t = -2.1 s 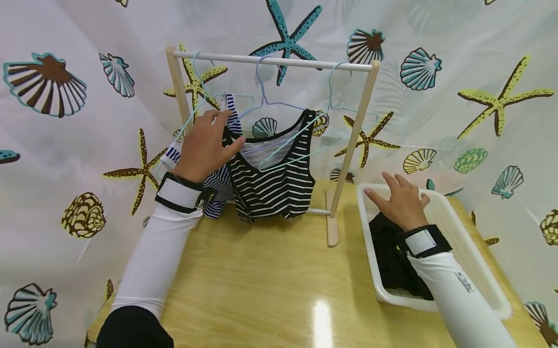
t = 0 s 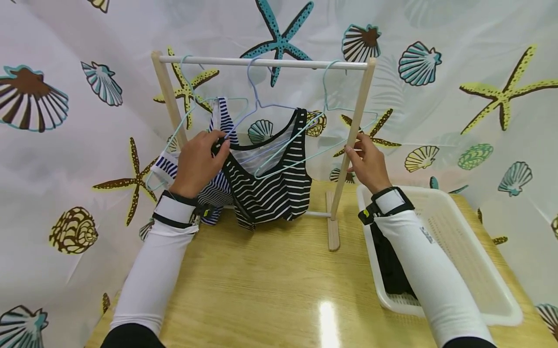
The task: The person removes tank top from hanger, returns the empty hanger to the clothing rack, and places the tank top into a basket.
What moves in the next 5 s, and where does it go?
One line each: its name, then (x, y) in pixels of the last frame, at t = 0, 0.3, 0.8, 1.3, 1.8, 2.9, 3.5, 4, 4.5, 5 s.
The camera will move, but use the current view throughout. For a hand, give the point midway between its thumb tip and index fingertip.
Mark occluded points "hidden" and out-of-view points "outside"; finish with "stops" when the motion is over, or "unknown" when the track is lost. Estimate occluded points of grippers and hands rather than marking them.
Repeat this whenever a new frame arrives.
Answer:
blue wire hanger: (262, 115) (261, 115) (266, 115) (268, 116) stops
left hand: (232, 140) (232, 141) (234, 144) (235, 143) (237, 143) stops

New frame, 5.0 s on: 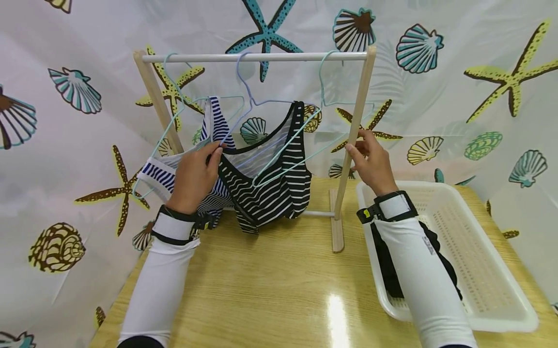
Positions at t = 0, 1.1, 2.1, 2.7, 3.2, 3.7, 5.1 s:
black and white striped tank top: (267, 185) (258, 178) (250, 181) (242, 185) (235, 189) (227, 183) (237, 211)
blue wire hanger: (259, 114) (247, 104) (237, 105) (228, 110) (219, 112) (205, 102) (211, 138)
left hand: (226, 147) (208, 137) (195, 139) (182, 146) (166, 149) (150, 150) (110, 180)

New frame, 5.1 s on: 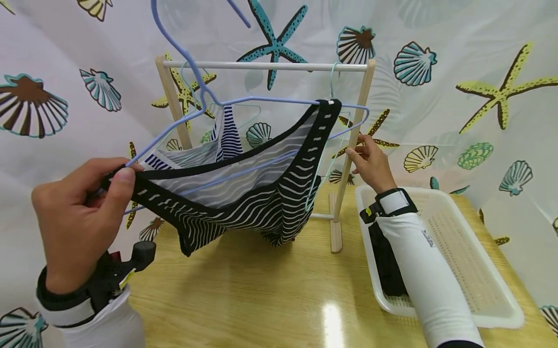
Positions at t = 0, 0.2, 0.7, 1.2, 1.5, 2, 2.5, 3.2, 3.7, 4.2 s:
black and white striped tank top: (248, 200) (253, 211) (268, 245) (276, 259) (277, 261) (276, 260) (276, 260) (283, 258) (286, 256) (289, 254)
blue wire hanger: (228, 133) (240, 143) (268, 176) (277, 195) (279, 197) (278, 196) (277, 196) (284, 197) (288, 198) (289, 197)
left hand: (140, 166) (152, 170) (191, 188) (211, 203) (214, 206) (217, 206) (219, 204) (228, 204) (234, 202) (239, 199)
right hand: (347, 146) (348, 146) (348, 146) (347, 147) (347, 146) (353, 150) (354, 170) (347, 200) (350, 204) (354, 203)

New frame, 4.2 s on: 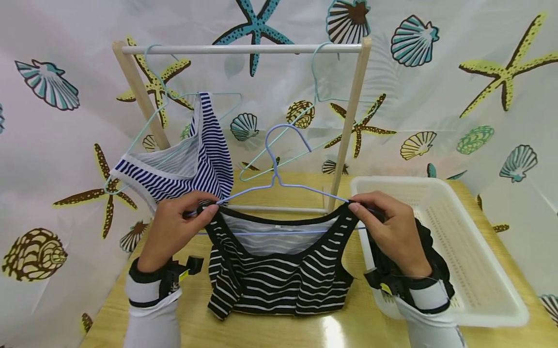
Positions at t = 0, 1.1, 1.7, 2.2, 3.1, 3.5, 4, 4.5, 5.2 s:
black and white striped tank top: (279, 265) (283, 259) (281, 259) (282, 256) (286, 254) (283, 257) (282, 257) stops
left hand: (221, 205) (217, 209) (211, 210) (214, 210) (214, 212) (210, 212) (206, 213) stops
right hand: (349, 204) (358, 208) (353, 207) (354, 203) (362, 202) (367, 205) (370, 206) (375, 209) (379, 211)

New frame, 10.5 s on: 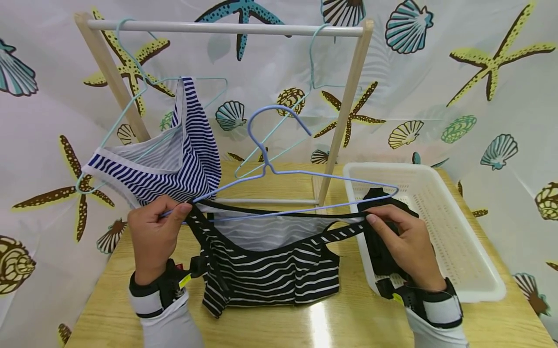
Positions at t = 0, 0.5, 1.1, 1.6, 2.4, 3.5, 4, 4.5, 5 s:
black and white striped tank top: (269, 260) (269, 261) (265, 263) (261, 263) (260, 265) (257, 265) stops
blue wire hanger: (271, 186) (272, 182) (275, 182) (280, 184) (286, 188) (287, 190) (286, 191) (287, 195) (290, 196)
right hand: (364, 214) (360, 217) (344, 230) (329, 240) (313, 258) (305, 264) (301, 265) (325, 242) (371, 200)

